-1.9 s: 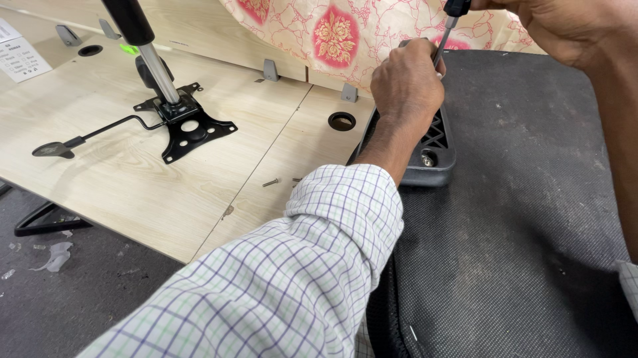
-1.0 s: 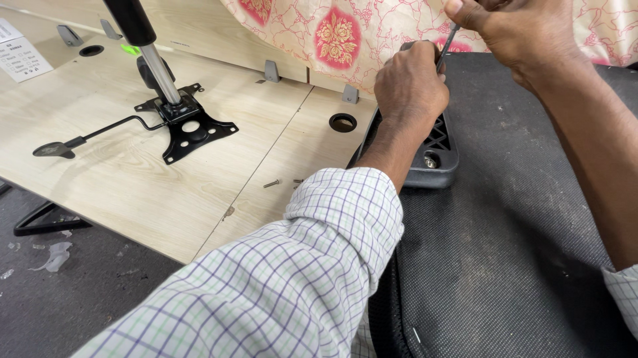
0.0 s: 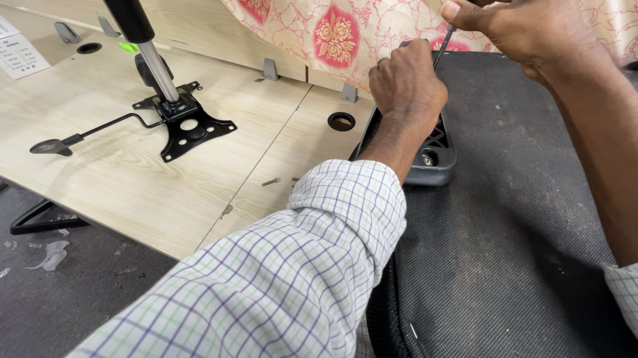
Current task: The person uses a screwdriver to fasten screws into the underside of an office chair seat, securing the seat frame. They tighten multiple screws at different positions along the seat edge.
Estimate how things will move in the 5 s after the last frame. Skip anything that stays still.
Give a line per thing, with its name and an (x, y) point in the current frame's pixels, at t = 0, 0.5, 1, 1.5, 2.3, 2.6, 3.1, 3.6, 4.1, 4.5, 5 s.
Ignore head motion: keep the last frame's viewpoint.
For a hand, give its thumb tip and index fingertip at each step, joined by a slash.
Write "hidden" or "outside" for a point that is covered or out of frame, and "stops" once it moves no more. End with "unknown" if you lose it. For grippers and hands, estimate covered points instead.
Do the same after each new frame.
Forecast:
black-handled screwdriver: (456, 20) (456, 20) (461, 10) (464, 9) (437, 13) (449, 15) (522, 50) (509, 67) (511, 63) (484, 49) (495, 52)
left hand: (431, 81)/(424, 66) (432, 81)/(426, 68) (432, 82)/(427, 72) (435, 82)/(426, 70) (429, 76)/(426, 49) (437, 98)/(401, 65) (420, 137)/(427, 160) (424, 143)/(421, 164) (422, 141)/(420, 165) stops
right hand: (449, 9)/(460, 12) (444, 12)/(469, 19) (438, 9)/(470, 20) (460, 1)/(457, 6) (410, 19)/(437, 22) (431, 10)/(437, 0) outside/(581, 31) outside/(544, 44) outside/(540, 43) (504, 34)/(469, 16) (462, 66)/(486, 25)

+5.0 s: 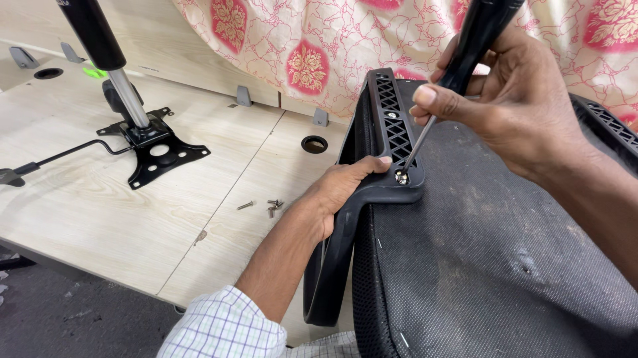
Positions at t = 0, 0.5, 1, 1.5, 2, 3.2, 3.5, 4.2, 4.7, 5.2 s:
black-handled screwdriver: (452, 84) (445, 84) (457, 83) (466, 85) (457, 84) (459, 90) (448, 83) (444, 83) (450, 76) (468, 68)
left hand: (389, 161)/(393, 181) (387, 162)/(392, 182) (388, 163)/(393, 183) (390, 163)/(394, 187) (403, 158)/(394, 182) (393, 161)/(391, 184) stops
right hand: (424, 95)/(442, 60) (446, 84)/(431, 59) (443, 84)/(447, 60) (506, 14)/(481, 10) (504, 7)/(486, 34) outside/(492, 21) (480, 27)/(473, 1) (436, 71)/(466, 16) (419, 45)/(442, 15) (473, 1)/(492, 57)

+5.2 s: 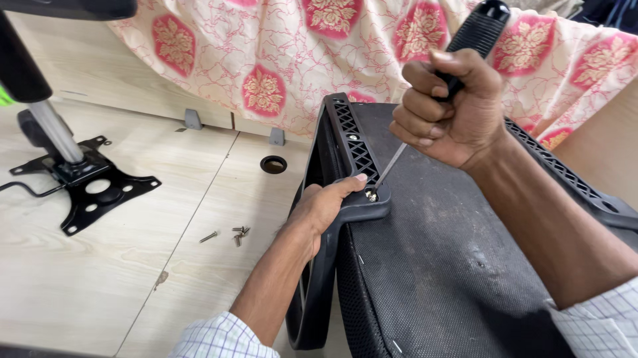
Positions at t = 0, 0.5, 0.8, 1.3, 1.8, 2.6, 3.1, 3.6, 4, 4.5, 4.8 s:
black-handled screwdriver: (435, 105) (427, 110) (423, 118) (417, 124) (425, 119) (423, 121) (409, 123) (410, 124) (425, 125) (418, 123) (419, 121)
left hand: (363, 180)/(363, 204) (366, 178)/(345, 202) (360, 179)/(353, 198) (358, 181)/(360, 197) (361, 179)/(367, 196) (359, 179)/(361, 197) stops
right hand: (436, 51)/(452, 95) (432, 101)/(436, 79) (427, 123)/(419, 80) (391, 130)/(413, 111) (422, 125)/(412, 85) (403, 153)/(410, 105) (381, 160)/(398, 114) (376, 161)/(405, 104) (460, 79)/(442, 52) (478, 60)/(466, 70) (456, 64)/(465, 65)

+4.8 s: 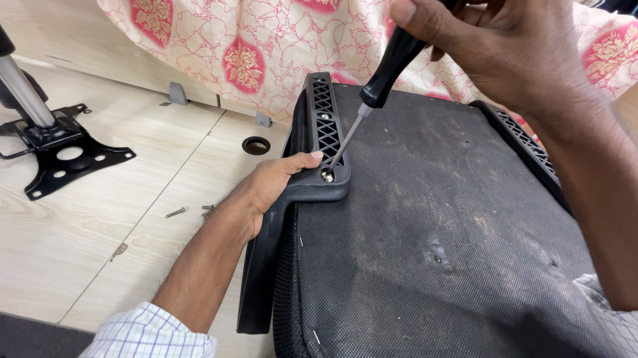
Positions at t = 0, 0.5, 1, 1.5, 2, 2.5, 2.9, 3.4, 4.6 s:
black-handled screwdriver: (378, 89) (366, 87) (372, 87) (373, 87) (373, 92) (378, 94) (375, 94) (367, 90) (359, 96)
left hand: (319, 157)/(325, 181) (319, 157)/(324, 183) (319, 158)/(322, 182) (319, 158)/(322, 181) (318, 156)/(321, 179) (316, 156)/(319, 179) (318, 155)/(323, 176) (317, 140)/(326, 166) (345, 160)/(331, 165)
right hand: (418, 20)/(431, 23) (430, 1)/(415, 24) outside/(408, 10) (401, 7)/(398, 9) (385, 17)/(408, 28) (398, 24)/outside (413, 16)/(397, 10) (408, 35)/(401, 22) (349, 35)/(367, 43)

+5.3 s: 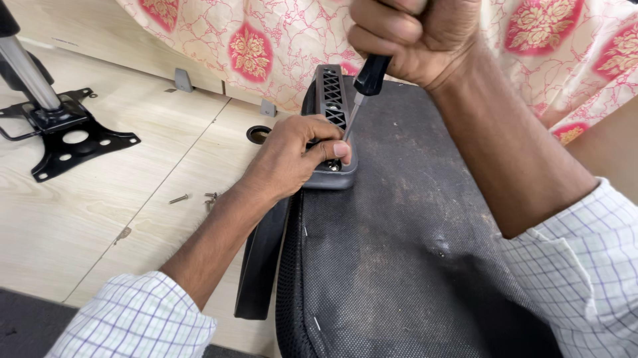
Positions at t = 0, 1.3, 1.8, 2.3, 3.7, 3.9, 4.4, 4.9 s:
black-handled screwdriver: (371, 77) hidden hidden hidden (381, 71) (391, 75) (387, 72) (386, 75)
left hand: (351, 152)/(346, 158) (362, 172)/(344, 161) (358, 168)/(332, 167) (348, 137)/(330, 150) (335, 150)/(337, 172) (333, 148)/(335, 172) (334, 147)/(337, 170) (333, 148)/(331, 170)

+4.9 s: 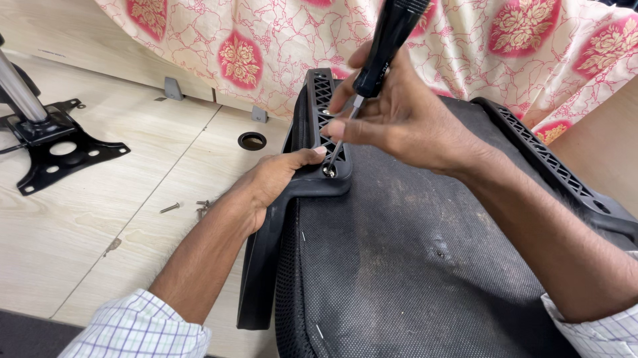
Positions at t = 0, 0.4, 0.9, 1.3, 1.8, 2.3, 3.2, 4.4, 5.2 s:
right hand: (339, 123)/(357, 58) (340, 132)/(358, 61) (326, 140)/(348, 119) (338, 136)/(336, 99) (328, 138)/(353, 100) (405, 19)/outside outside (398, 7)/outside (394, 13)/outside

